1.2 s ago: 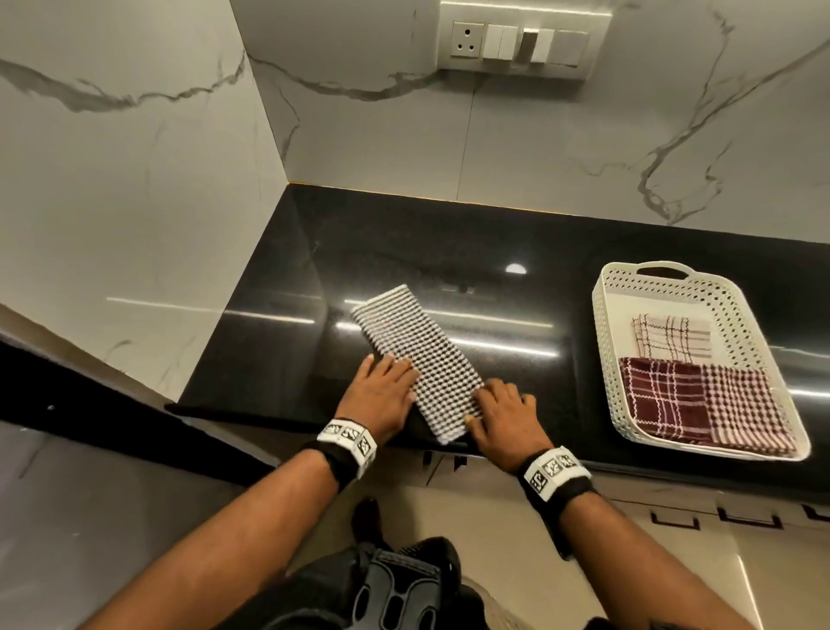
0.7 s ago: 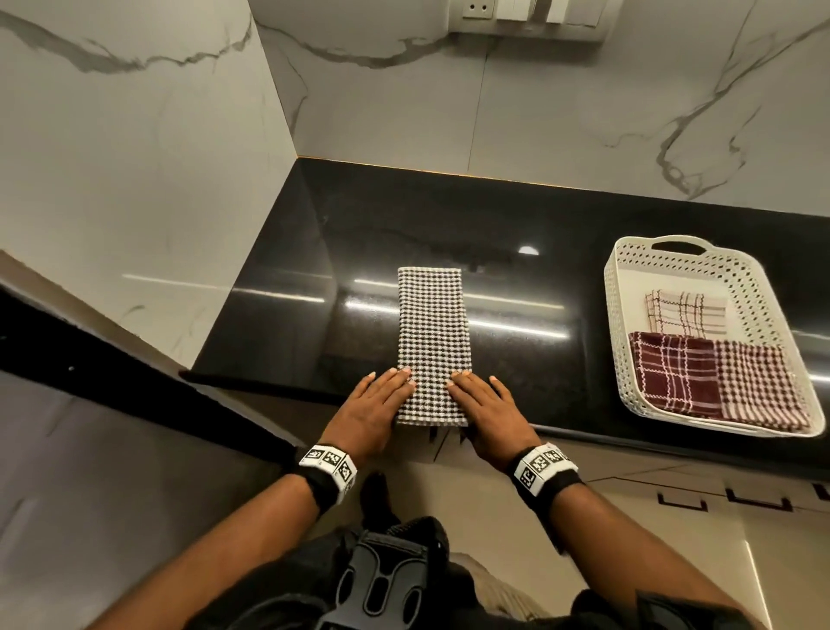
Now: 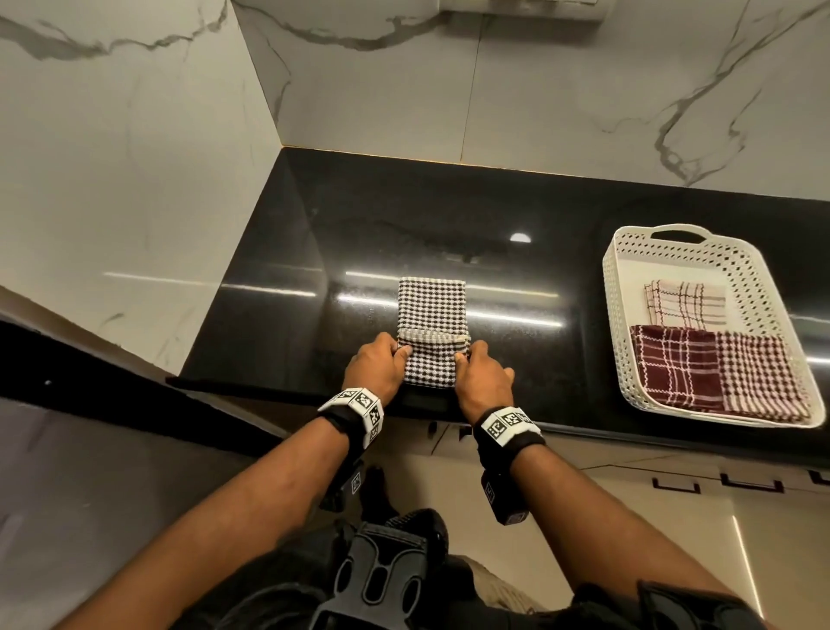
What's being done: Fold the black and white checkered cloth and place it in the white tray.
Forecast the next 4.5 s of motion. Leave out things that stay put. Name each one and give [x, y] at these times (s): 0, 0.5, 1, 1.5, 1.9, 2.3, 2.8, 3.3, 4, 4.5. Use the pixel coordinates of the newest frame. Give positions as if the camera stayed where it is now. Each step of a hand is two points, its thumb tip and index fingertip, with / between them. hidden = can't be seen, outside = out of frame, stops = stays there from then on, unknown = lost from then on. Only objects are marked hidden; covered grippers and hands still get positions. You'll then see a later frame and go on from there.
black and white checkered cloth: [432, 331] [431, 330] [430, 331] [426, 370] [418, 344] [417, 339] [418, 336] [431, 343] [712, 284] [700, 294]
left hand: [407, 344]/[394, 352] [417, 384]/[410, 344] [421, 398]/[412, 346] [394, 415]/[406, 389] [395, 340]/[381, 348] [394, 331]/[381, 317] [408, 339]/[397, 307] [422, 341]/[427, 320] [726, 250]/[722, 237] [714, 265]/[708, 252]
right hand: [460, 352]/[467, 357] [424, 389]/[448, 340] [431, 390]/[459, 334] [464, 428]/[445, 388] [442, 335]/[448, 332] [440, 336]/[448, 317] [415, 347]/[445, 304] [446, 346]/[455, 326] [750, 290]/[751, 297] [736, 300]/[739, 307]

